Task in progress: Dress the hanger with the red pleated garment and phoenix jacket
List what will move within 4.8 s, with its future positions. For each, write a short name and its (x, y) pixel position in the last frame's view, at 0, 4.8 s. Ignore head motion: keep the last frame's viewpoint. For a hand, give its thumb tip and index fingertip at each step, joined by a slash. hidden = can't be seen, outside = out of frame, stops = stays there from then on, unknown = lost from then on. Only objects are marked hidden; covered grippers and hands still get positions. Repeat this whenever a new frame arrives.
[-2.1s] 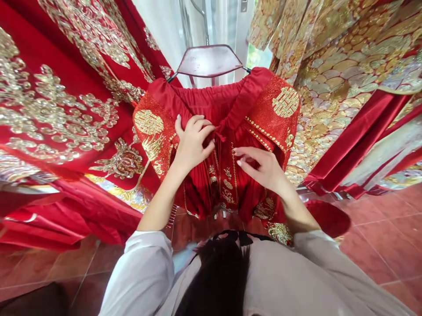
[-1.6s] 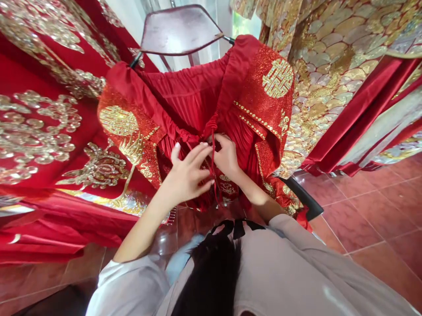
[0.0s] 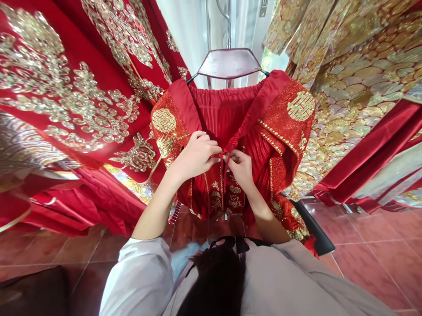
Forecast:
red pleated skirt with gold embroidery: (229, 149) (228, 160)
left hand: (217, 157)/(216, 161) (275, 84)/(279, 81)
right hand: (221, 156)/(224, 159) (297, 86)/(285, 98)

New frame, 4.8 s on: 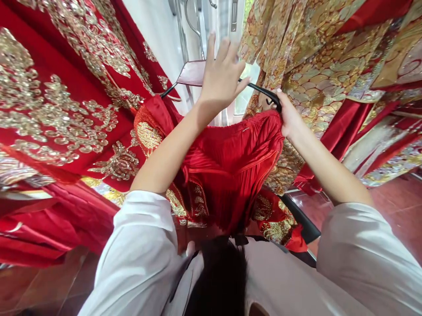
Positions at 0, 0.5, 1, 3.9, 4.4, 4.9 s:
red pleated skirt with gold embroidery: (214, 162) (217, 152) (209, 153) (208, 156) (208, 155) (209, 150)
dark brown hanger: (210, 75) (211, 75) (198, 73) (205, 74) stops
left hand: (247, 91)/(250, 88) (254, 81)/(250, 83) (226, 85)/(239, 44) unknown
right hand: (267, 92)/(259, 102) (282, 83)/(282, 90) (236, 122)/(237, 114) (252, 93)/(270, 100) (250, 90)/(256, 101) (212, 177)/(208, 169)

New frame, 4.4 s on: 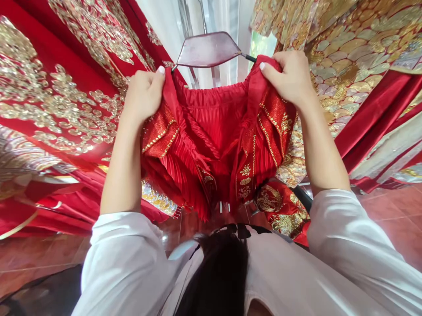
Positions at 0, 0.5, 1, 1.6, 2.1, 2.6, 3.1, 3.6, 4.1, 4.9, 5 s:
red pleated skirt with gold embroidery: (214, 145) (216, 140) (218, 141) (219, 138) (219, 135) (218, 135) (219, 137) (220, 141) (220, 141) (216, 142) (216, 143)
left hand: (164, 72)/(154, 93) (213, 176)/(214, 175) (229, 183)/(227, 188) (229, 191)/(232, 194) (227, 190)/(229, 193) (221, 173)/(220, 173) (223, 171)/(224, 173) (226, 175)/(227, 177) (226, 175)/(227, 179) (213, 161)/(218, 167) (213, 163)/(217, 169)
right hand: (262, 67)/(269, 81) (219, 168)/(215, 159) (219, 189)/(219, 191) (232, 182)/(231, 185) (225, 182)/(228, 189) (224, 167)/(225, 176) (221, 147)/(221, 157) (222, 148)/(222, 159) (216, 144)/(221, 149) (226, 155)/(226, 160) (226, 147)/(231, 149)

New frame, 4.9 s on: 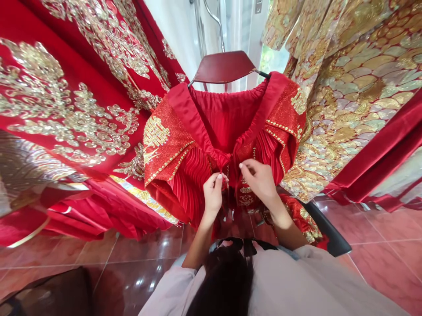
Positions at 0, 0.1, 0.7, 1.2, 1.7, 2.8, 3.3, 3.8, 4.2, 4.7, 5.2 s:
left hand: (222, 173)/(227, 178) (222, 176)/(226, 181) (230, 192)/(233, 199) (218, 195)/(224, 197) (229, 179)/(225, 170) (220, 177)/(218, 187) (209, 156)/(200, 149) (228, 143)/(232, 149) (224, 139)/(222, 138) (208, 148)/(211, 152) (235, 125)/(231, 132)
right hand: (236, 167)/(235, 171) (236, 159)/(240, 160) (233, 187)/(229, 189) (229, 190)/(225, 194) (227, 198)/(226, 208) (255, 174)/(250, 172) (252, 142)/(251, 136) (235, 132)/(239, 136) (244, 125)/(248, 128) (254, 140)/(252, 140) (232, 122)/(231, 130)

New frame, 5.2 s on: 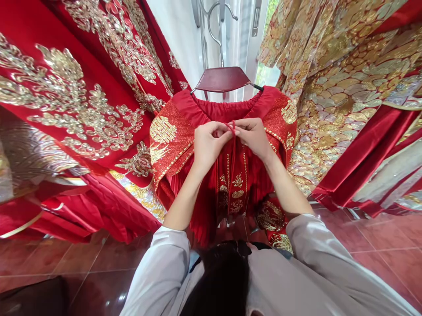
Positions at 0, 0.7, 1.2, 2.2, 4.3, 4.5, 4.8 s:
red pleated skirt with gold embroidery: (224, 158) (224, 157) (224, 156) (224, 155) (222, 147) stops
left hand: (230, 129)/(227, 135) (229, 142)/(228, 146) (226, 143)/(224, 148) (222, 135)/(209, 134) (257, 217)/(260, 208) (272, 229)/(273, 210) (280, 235)/(278, 212)
right hand: (228, 125)/(227, 133) (229, 137)/(220, 130) (230, 137)/(228, 143) (246, 125)/(250, 129) (284, 205)/(288, 195) unknown

